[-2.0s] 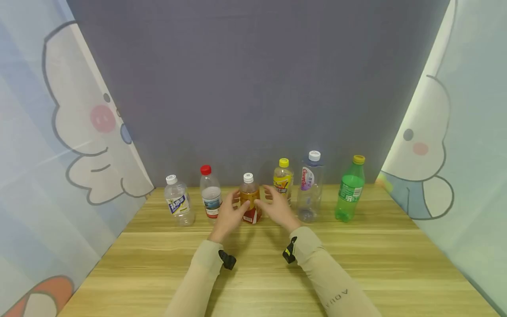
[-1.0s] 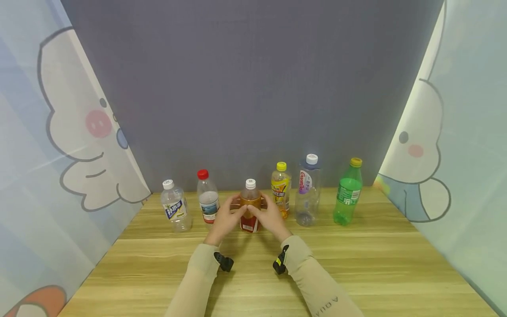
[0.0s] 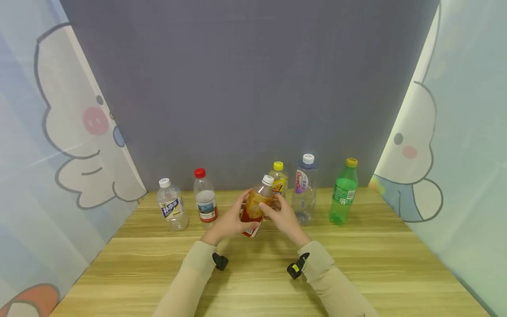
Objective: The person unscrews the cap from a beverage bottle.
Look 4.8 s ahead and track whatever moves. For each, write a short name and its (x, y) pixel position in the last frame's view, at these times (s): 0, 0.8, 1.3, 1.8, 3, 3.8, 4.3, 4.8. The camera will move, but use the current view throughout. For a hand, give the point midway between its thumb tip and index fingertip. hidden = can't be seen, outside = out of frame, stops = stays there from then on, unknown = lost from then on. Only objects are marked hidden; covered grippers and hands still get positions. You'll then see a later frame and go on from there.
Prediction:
tea bottle with amber and red label: (257, 207) (259, 211) (256, 205) (258, 211) (260, 216) stops
white bottle cap: (268, 180) (272, 182) (272, 179) (279, 193) (284, 203) stops
left hand: (255, 208) (259, 212) (254, 209) (256, 216) (257, 219) (255, 220) stops
right hand: (262, 202) (268, 207) (276, 199) (286, 195) (283, 202) (282, 204) stops

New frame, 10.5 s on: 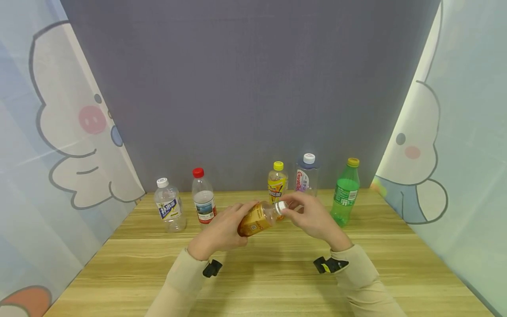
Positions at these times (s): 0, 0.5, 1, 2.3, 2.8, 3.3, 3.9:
left hand: (252, 224) (251, 224) (252, 225) (252, 225) (253, 226) (251, 222) (248, 215)

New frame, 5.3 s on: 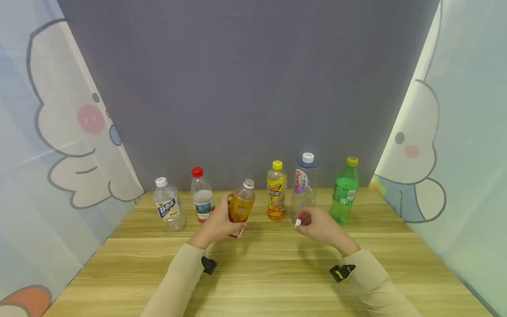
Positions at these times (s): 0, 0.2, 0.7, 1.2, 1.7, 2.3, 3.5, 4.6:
tea bottle with amber and red label: (241, 208) (242, 207) (246, 202) (242, 196) (240, 193) (239, 192) (239, 200) (239, 201)
white bottle cap: (298, 223) (299, 225) (298, 230) (299, 238) (297, 250) (295, 259) stops
left hand: (238, 210) (240, 210) (243, 204) (238, 197) (236, 195) (237, 193) (237, 202) (236, 204)
right hand: (297, 230) (297, 232) (297, 236) (301, 246) (300, 258) (296, 265) (292, 209) (274, 180)

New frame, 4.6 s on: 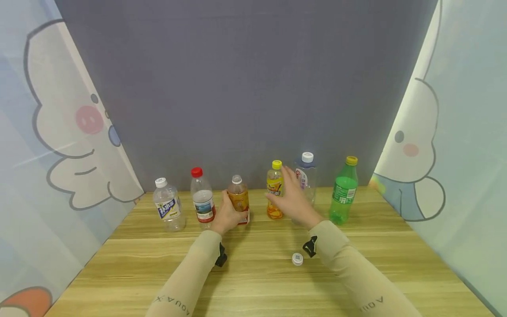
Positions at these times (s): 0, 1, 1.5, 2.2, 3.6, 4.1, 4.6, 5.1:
iced tea bottle with yellow label: (276, 189) (275, 190) (274, 191) (273, 198) (269, 208) (267, 209) stops
yellow bottle cap: (276, 164) (277, 164) (275, 166) (273, 172) (282, 177) stops
left hand: (236, 204) (237, 203) (234, 200) (247, 204) (260, 214) (261, 215) stops
right hand: (273, 180) (277, 177) (277, 179) (276, 186) (279, 195) (276, 196) stops

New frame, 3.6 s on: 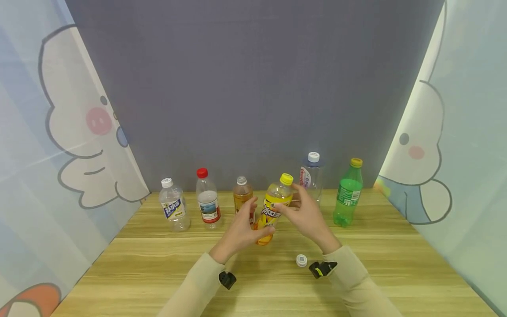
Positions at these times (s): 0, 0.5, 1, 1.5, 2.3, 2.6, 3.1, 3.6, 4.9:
yellow bottle cap: (287, 179) (285, 179) (284, 178) (287, 178) (285, 184) (290, 193) (293, 201) (293, 202) (291, 206)
left hand: (265, 215) (265, 216) (268, 216) (268, 218) (260, 218) (260, 223) (262, 227) (261, 228) (257, 226)
right hand: (283, 196) (281, 197) (278, 197) (280, 198) (296, 191) (296, 194) (292, 203) (289, 203) (289, 208)

